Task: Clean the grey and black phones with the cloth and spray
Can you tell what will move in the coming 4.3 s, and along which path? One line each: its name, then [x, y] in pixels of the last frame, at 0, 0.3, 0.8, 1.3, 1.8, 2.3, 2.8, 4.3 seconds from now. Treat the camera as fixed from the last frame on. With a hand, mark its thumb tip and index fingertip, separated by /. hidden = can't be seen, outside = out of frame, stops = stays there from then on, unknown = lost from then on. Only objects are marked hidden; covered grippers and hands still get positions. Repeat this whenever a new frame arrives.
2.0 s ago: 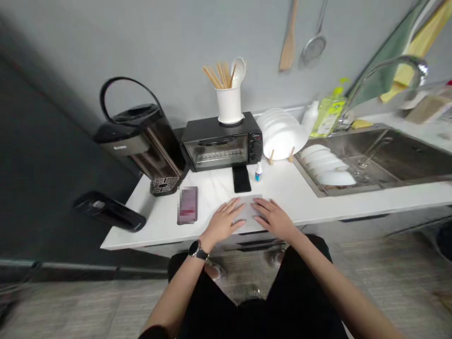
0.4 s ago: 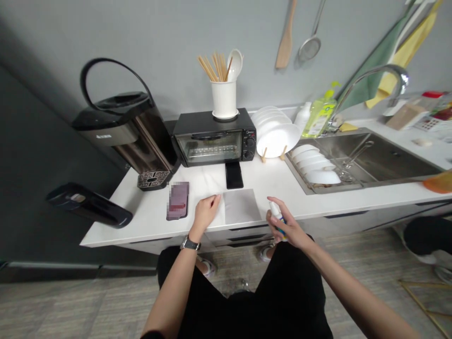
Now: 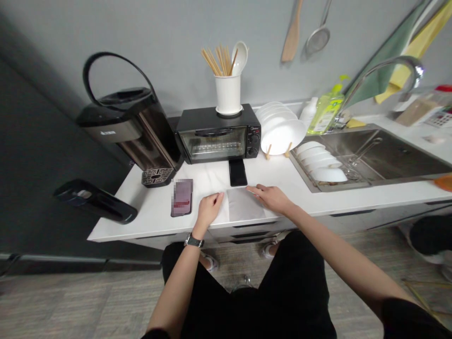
left hand: [222, 194]/[218, 206] [222, 194]/[218, 205] [222, 194]/[218, 206] [222, 194]/[218, 206] [221, 193]/[217, 205] [260, 219]/[247, 223] [244, 221]/[244, 206] [232, 191]/[227, 169]
right hand: [256, 195]/[246, 187] [257, 195]/[246, 189] [260, 191]/[247, 186] [257, 195]/[248, 192] [257, 195]/[247, 191] [258, 220]/[244, 214] [267, 167]/[276, 150] [255, 196]/[251, 190]

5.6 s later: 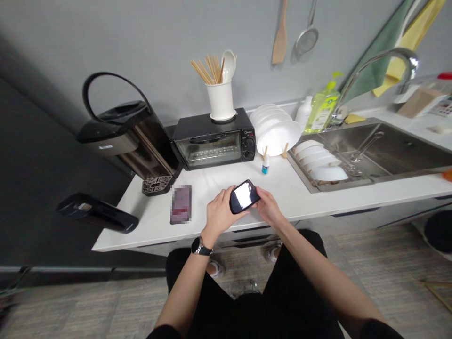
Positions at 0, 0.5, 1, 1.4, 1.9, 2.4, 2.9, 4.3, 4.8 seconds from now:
grey cleaning cloth: [247, 218] [247, 218] [247, 218] [247, 218] [247, 218] [249, 210] [250, 201] [248, 202] [235, 205]
black phone: [244, 196] [243, 191] [219, 176] [239, 178] [235, 180] stops
grey phone (case) with black rim: hidden hidden [244, 196] [250, 198] [252, 196] [223, 209] [241, 205] [245, 206] [250, 206]
left hand: [248, 211]/[236, 187] [246, 204]/[238, 183] [231, 186]/[222, 171] [242, 188]/[240, 171] [248, 212]/[243, 187] [222, 221]/[212, 201] [238, 219]/[230, 192] [240, 221]/[232, 192] [235, 219]/[230, 193]
right hand: [256, 188]/[249, 190] [252, 183]/[248, 179] [260, 183]/[255, 183] [266, 186]/[263, 182] [263, 188]/[261, 183] [262, 194]/[265, 199] [251, 208]/[248, 199] [255, 219]/[252, 207] [225, 230]/[227, 215]

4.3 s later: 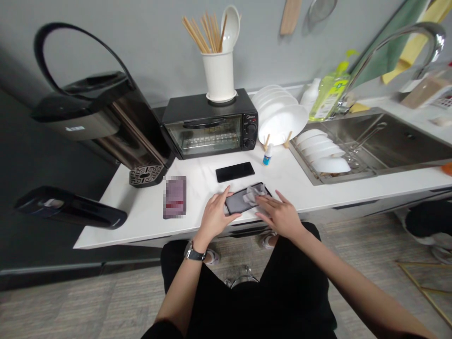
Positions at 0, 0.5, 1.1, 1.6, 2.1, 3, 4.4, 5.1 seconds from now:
grey cleaning cloth: [253, 197] [238, 199] [242, 198] [260, 189] [242, 201] [259, 191] [244, 200] [234, 202]
right hand: [257, 214]/[252, 200] [224, 226]/[226, 209] [227, 215]/[234, 198] [260, 205]/[260, 190] [241, 221]/[237, 212] [260, 207]/[256, 196] [247, 220]/[247, 204] [230, 228]/[232, 207]

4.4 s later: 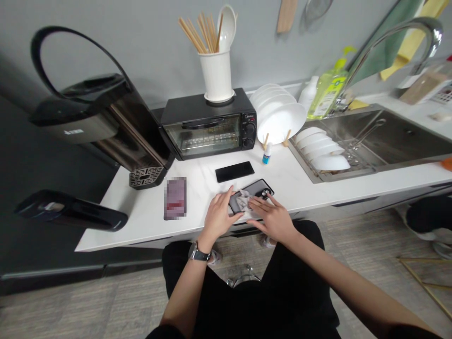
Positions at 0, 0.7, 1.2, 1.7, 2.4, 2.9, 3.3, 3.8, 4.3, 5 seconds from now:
grey cleaning cloth: [244, 200] [233, 203] [251, 192] [260, 192] [252, 198] [259, 193] [258, 187] [239, 201] [257, 189] [247, 201]
right hand: [248, 220]/[247, 204] [231, 228]/[233, 208] [234, 209]/[247, 189] [258, 212]/[260, 194] [254, 211]/[254, 196] [249, 206]/[251, 190] [246, 204]/[251, 189] [239, 218]/[241, 198] [244, 203]/[248, 189] [247, 216]/[245, 204]

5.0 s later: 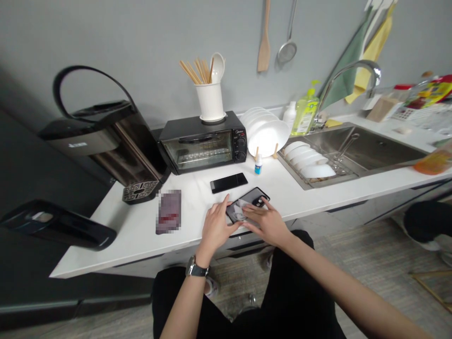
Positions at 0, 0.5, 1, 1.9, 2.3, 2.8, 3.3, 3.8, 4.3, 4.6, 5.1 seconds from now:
grey cleaning cloth: [242, 209] [232, 214] [238, 205] [232, 214] [255, 199] [233, 213] [252, 199] [249, 205] [235, 211] [255, 196] [247, 205]
right hand: [242, 224]/[240, 212] [228, 233]/[227, 217] [223, 226]/[231, 205] [230, 228]/[227, 218] [253, 207]/[253, 195] [224, 236]/[227, 215] [242, 209]/[250, 193] [249, 215]/[249, 201] [231, 238]/[231, 216] [253, 209]/[255, 193] [249, 217]/[247, 205]

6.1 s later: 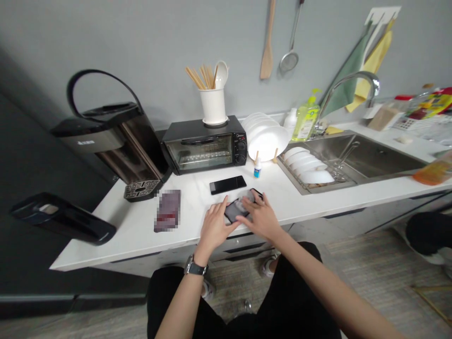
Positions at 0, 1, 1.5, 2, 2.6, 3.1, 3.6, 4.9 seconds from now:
grey cleaning cloth: [244, 203] [256, 184] [221, 213] [236, 193] [255, 194] [265, 187] [240, 204] [236, 206]
left hand: [238, 221]/[230, 195] [229, 209]/[226, 196] [224, 216]/[229, 217] [223, 215]/[229, 216] [226, 211]/[231, 213] [231, 208]/[232, 211] [229, 210]/[232, 211] [227, 211]/[231, 215]
right hand: [238, 217]/[240, 203] [260, 190]/[255, 183] [224, 217]/[218, 208] [222, 217]/[218, 206] [228, 208]/[226, 199] [243, 189]/[243, 191] [236, 198]/[237, 197] [231, 202]/[232, 200]

